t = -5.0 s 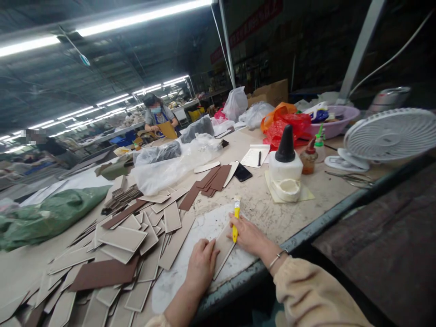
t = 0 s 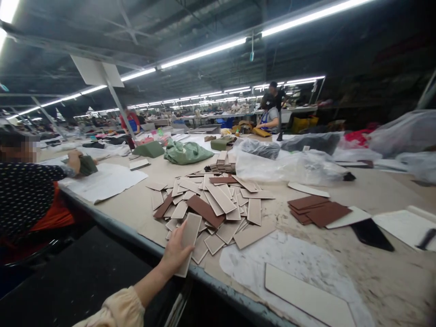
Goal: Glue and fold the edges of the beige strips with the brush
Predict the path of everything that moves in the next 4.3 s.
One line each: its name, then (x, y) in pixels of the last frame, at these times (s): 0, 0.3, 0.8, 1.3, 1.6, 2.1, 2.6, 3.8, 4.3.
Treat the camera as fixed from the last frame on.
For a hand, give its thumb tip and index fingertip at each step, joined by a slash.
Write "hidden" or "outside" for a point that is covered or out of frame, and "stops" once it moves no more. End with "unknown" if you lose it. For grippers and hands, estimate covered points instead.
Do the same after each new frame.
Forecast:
yellow glue brush: hidden hidden outside outside (395, 315) (307, 283) (345, 301) (319, 294) (389, 326)
beige strip with pale border: (188, 243) (213, 207) (226, 196) stops
cream-faced edged strip: (307, 295) (307, 295) (306, 290) (306, 290) (305, 290) (301, 287) (306, 290) (302, 287) (305, 288)
left hand: (191, 244)/(186, 220) (214, 204)/(208, 189) (262, 278)/(274, 279) (265, 283)/(273, 288) (267, 287)/(272, 289) stops

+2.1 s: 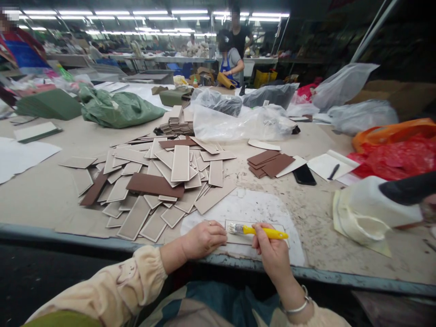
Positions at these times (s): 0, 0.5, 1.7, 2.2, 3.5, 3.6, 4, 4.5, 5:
yellow glue brush: (259, 232) (285, 236) (267, 237) (310, 243) (298, 244) (310, 244) (278, 238) (324, 244) (335, 239)
cream-faced edged strip: (253, 233) (258, 235) (255, 233) (262, 235) (267, 239) (267, 238) (269, 242) (278, 254) (278, 254)
left hand: (226, 244)/(228, 244) (226, 243)/(228, 243) (225, 243)/(227, 244) (226, 242)/(228, 244) (226, 243)/(228, 244) (226, 242)/(228, 244) (226, 244)/(227, 245) (219, 226)/(219, 219) (207, 206)/(206, 204)
right hand: (258, 225)/(253, 229) (283, 229)/(277, 234) (264, 232)/(261, 235) (308, 236)/(302, 242) (295, 237)/(288, 240) (307, 238)/(300, 241) (278, 234)/(270, 236) (320, 236)/(311, 239) (332, 235)/(321, 229)

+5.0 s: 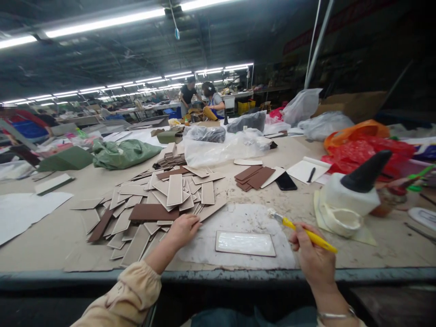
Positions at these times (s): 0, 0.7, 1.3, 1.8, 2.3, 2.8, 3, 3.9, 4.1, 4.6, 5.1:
yellow glue brush: (303, 232) (294, 232) (287, 230) (296, 228) (289, 229) (294, 230) (286, 231) (280, 230) stops
plain beige strip: (210, 210) (203, 220) (199, 218) (245, 235) (244, 238) (251, 239) (246, 240) (243, 240) stops
left hand: (200, 224)/(200, 223) (195, 231)/(191, 224) (185, 230)/(180, 225) (225, 250)/(221, 242) (225, 256)/(220, 241) (211, 251)/(219, 249) (216, 253)/(221, 253) stops
right hand: (297, 228)/(294, 226) (286, 230)/(284, 226) (280, 231)/(277, 226) (275, 233)/(283, 234) (272, 233)/(280, 235) (277, 231)/(285, 237) (271, 232)/(279, 238) (267, 231)/(273, 237) (266, 231)/(272, 236) stops

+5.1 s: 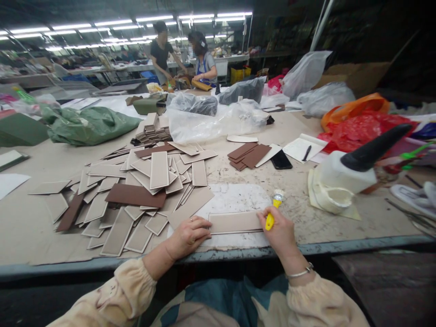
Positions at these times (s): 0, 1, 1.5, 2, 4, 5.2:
yellow glue brush: (273, 211) (275, 210) (232, 227) (253, 219) (291, 216) (292, 211)
cream-faced edged strip: (236, 225) (238, 223) (246, 223) (241, 226) (250, 234) (265, 249)
plain beige strip: (236, 223) (235, 222) (238, 222) (234, 223) (241, 224) (247, 236)
left hand: (209, 236)/(211, 236) (209, 235)/(212, 236) (210, 234)/(213, 236) (210, 234)/(211, 238) (224, 228)/(216, 232) (235, 237)/(230, 245)
right hand: (262, 213)/(264, 218) (263, 214)/(265, 218) (222, 251)/(226, 238) (243, 235)/(245, 226) (273, 216)/(276, 220) (274, 213)/(281, 217)

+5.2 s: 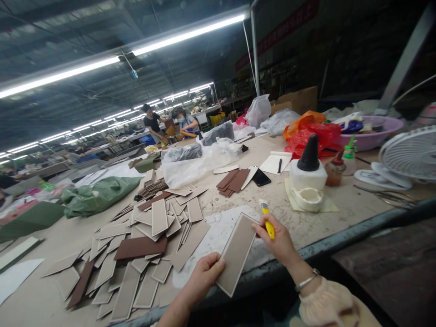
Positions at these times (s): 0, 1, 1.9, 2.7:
cream-faced edged strip: (237, 254) (237, 270) (244, 254) (242, 259)
plain beige strip: (237, 254) (237, 270) (244, 254) (242, 259)
left hand: (225, 257)/(227, 269) (228, 236)/(253, 263) (228, 237)/(257, 265) (228, 237)/(255, 258)
right hand: (253, 226)/(262, 228) (252, 231)/(254, 231) stops

